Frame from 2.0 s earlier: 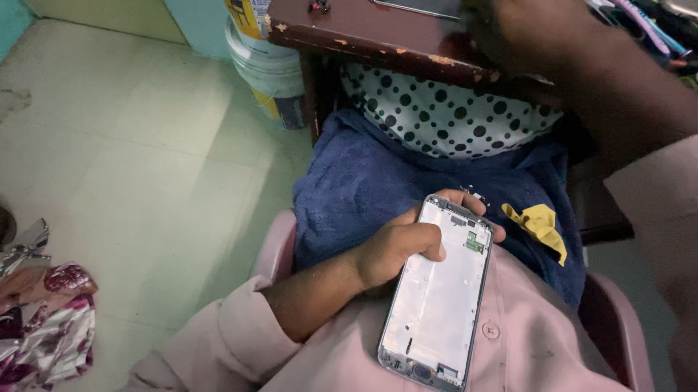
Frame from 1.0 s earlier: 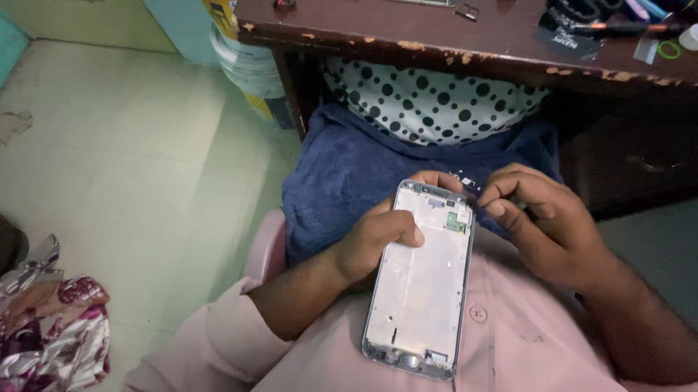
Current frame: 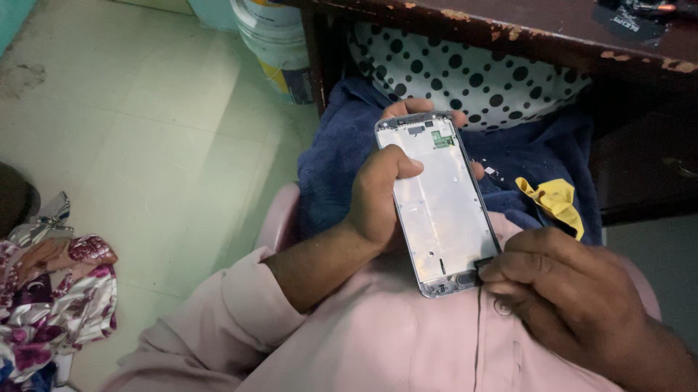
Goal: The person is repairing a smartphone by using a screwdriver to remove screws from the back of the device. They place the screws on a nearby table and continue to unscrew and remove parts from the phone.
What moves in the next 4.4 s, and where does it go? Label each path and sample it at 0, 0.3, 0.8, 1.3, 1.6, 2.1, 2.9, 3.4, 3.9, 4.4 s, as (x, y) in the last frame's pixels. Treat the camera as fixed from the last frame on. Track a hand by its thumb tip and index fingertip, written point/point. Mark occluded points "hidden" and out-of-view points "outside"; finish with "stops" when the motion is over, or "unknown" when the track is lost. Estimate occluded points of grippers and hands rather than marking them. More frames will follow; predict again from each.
opened smartphone frame: (437, 204) (438, 203) (440, 208) (446, 214) stops
purple and white screwdriver: (573, 290) (579, 292) (587, 295) (533, 241) (620, 183) (587, 225) (573, 247) (574, 248) (573, 253) (578, 268)
left hand: (406, 162)/(433, 106) (407, 163)/(433, 107) (408, 167)/(434, 113) (417, 175)/(446, 121) (420, 178)/(449, 125) stops
right hand: (490, 295)/(491, 275) (495, 306)/(489, 274) (548, 288)/(558, 256) (567, 269)/(587, 184) (572, 225)/(569, 189) (563, 254)/(652, 155) (536, 274)/(634, 193) (535, 276)/(636, 194) (533, 278)/(639, 201) (532, 277)/(663, 207)

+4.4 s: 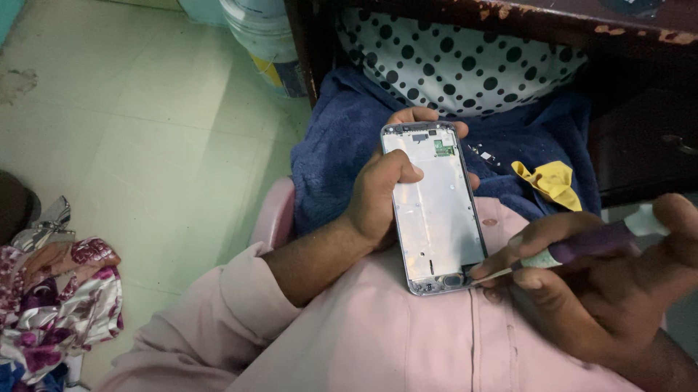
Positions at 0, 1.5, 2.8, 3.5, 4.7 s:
opened smartphone frame: (434, 208) (466, 191) (467, 189) (468, 190) (460, 194)
purple and white screwdriver: (565, 250) (613, 186) (615, 148) (648, 110) (491, 23)
left hand: (409, 169)/(435, 115) (462, 205)/(470, 141) (471, 202)/(464, 196) (454, 189)/(404, 86) (446, 185)/(437, 97)
right hand: (521, 262)/(647, 183) (565, 200)/(578, 172) (567, 160)/(594, 133) (602, 117)/(599, 119) (464, 58)/outside

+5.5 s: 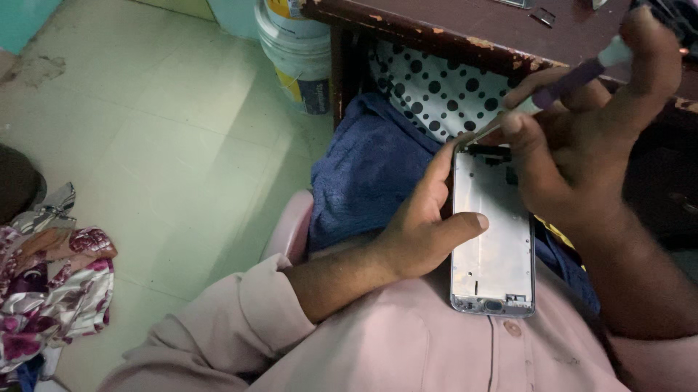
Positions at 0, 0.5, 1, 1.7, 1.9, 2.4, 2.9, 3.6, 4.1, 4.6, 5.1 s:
purple and white screwdriver: (545, 97) (554, 97) (551, 105) (538, 116) (514, 113) (499, 120) (509, 111) (508, 109) (509, 113) (509, 120) (510, 122)
left hand: (481, 221)/(478, 136) (483, 221)/(478, 135) (484, 222)/(478, 135) (482, 224)/(474, 137) (485, 225)/(488, 156) (484, 228)/(490, 180) (485, 227)/(491, 182) (481, 225)/(491, 180) stops
right hand: (516, 119)/(632, 44) (521, 120)/(647, 54) (517, 121)/(639, 56) (539, 113)/(559, 74) (512, 100)/(510, 64) (497, 89)/(482, 63) (506, 91)/(487, 50) (508, 87)/(486, 48) (509, 91)/(485, 46) (512, 100)/(493, 68) (516, 106)/(492, 74)

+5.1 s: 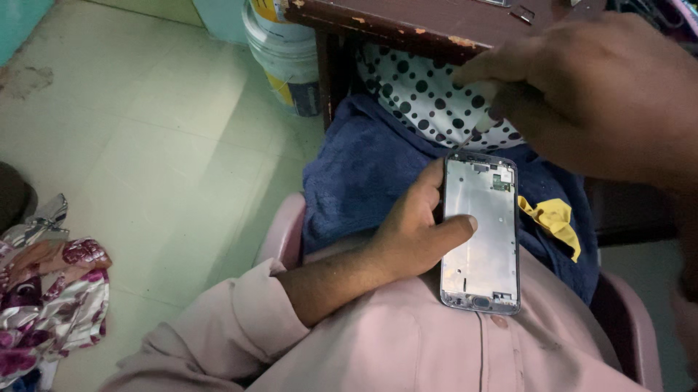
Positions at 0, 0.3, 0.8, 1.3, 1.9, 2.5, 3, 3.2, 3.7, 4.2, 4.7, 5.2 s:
opened smartphone frame: (480, 232) (480, 231) (479, 232) (479, 228) (481, 230) (483, 224) (493, 223) (492, 223) (489, 227) (474, 227) (452, 236) (446, 244)
purple and white screwdriver: (487, 118) (492, 111) (491, 111) (489, 101) (500, 105) (612, 63) (625, 90) (622, 91) (624, 105) (595, 123) (558, 132) (567, 138)
left hand: (471, 222)/(479, 173) (471, 223)/(478, 179) (470, 223)/(477, 179) (470, 220)/(476, 168) (473, 221)/(481, 174) (474, 217)/(472, 156) (485, 213)/(480, 156) (485, 213)/(479, 156) (479, 217)/(476, 160) (460, 218)/(464, 145) (434, 226)/(489, 150) (432, 234)/(498, 164)
right hand: (491, 101)/(467, 72) (499, 100)/(474, 58) (503, 102)/(472, 57) (481, 96)/(496, 41) (480, 129)/(512, 47) (562, 91)/outside (607, 95)/outside (608, 99)/outside (587, 116)/outside (611, 123)/(620, 88) (578, 111)/(543, 75) (582, 116)/(546, 74)

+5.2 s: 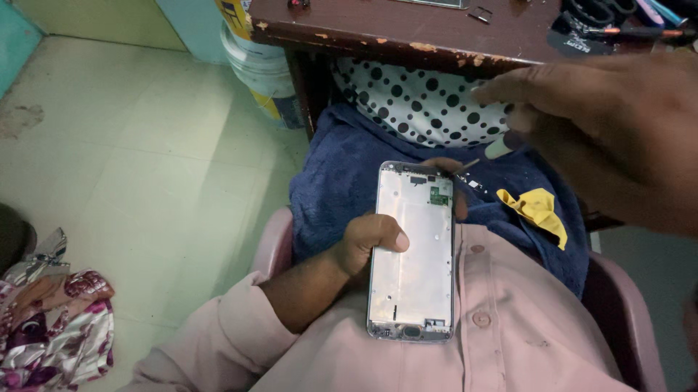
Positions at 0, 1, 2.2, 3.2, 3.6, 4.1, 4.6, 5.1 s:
purple and white screwdriver: (509, 142) (504, 143) (500, 142) (500, 143) (497, 147) (514, 132) (597, 250) (555, 280)
right hand: (518, 120)/(485, 82) (510, 128)/(479, 92) (501, 123)/(475, 83) (509, 128)/(481, 93) (503, 128)/(477, 94) (487, 137)/(528, 68) (566, 259)/(550, 259) (520, 289)/(555, 250)

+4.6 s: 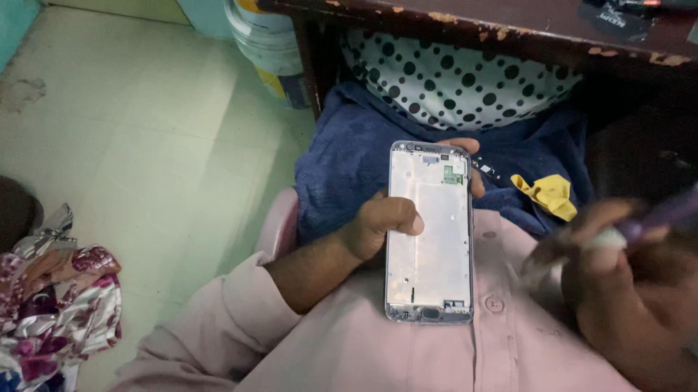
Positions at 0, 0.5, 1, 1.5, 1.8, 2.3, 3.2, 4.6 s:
opened smartphone frame: (430, 232) (430, 232) (429, 231) (430, 232) (430, 233) (428, 232) (431, 228) (470, 210)
purple and white screwdriver: (629, 231) (579, 263) (567, 274) (579, 301) (572, 309) (560, 302) (594, 284) (531, 253)
left hand: (411, 227)/(471, 144) (412, 226)/(470, 145) (410, 227)/(469, 146) (411, 227)/(471, 148) (413, 228)/(473, 149) (412, 227)/(471, 149) (411, 221)/(467, 147) (462, 206)/(433, 112)
right hand: (594, 241)/(574, 241) (539, 272)/(581, 231) (534, 284)/(608, 230) (549, 310)/(535, 284) (541, 314)/(598, 234) (529, 325)/(561, 277) (567, 292)/(564, 257) (516, 264)/(493, 237)

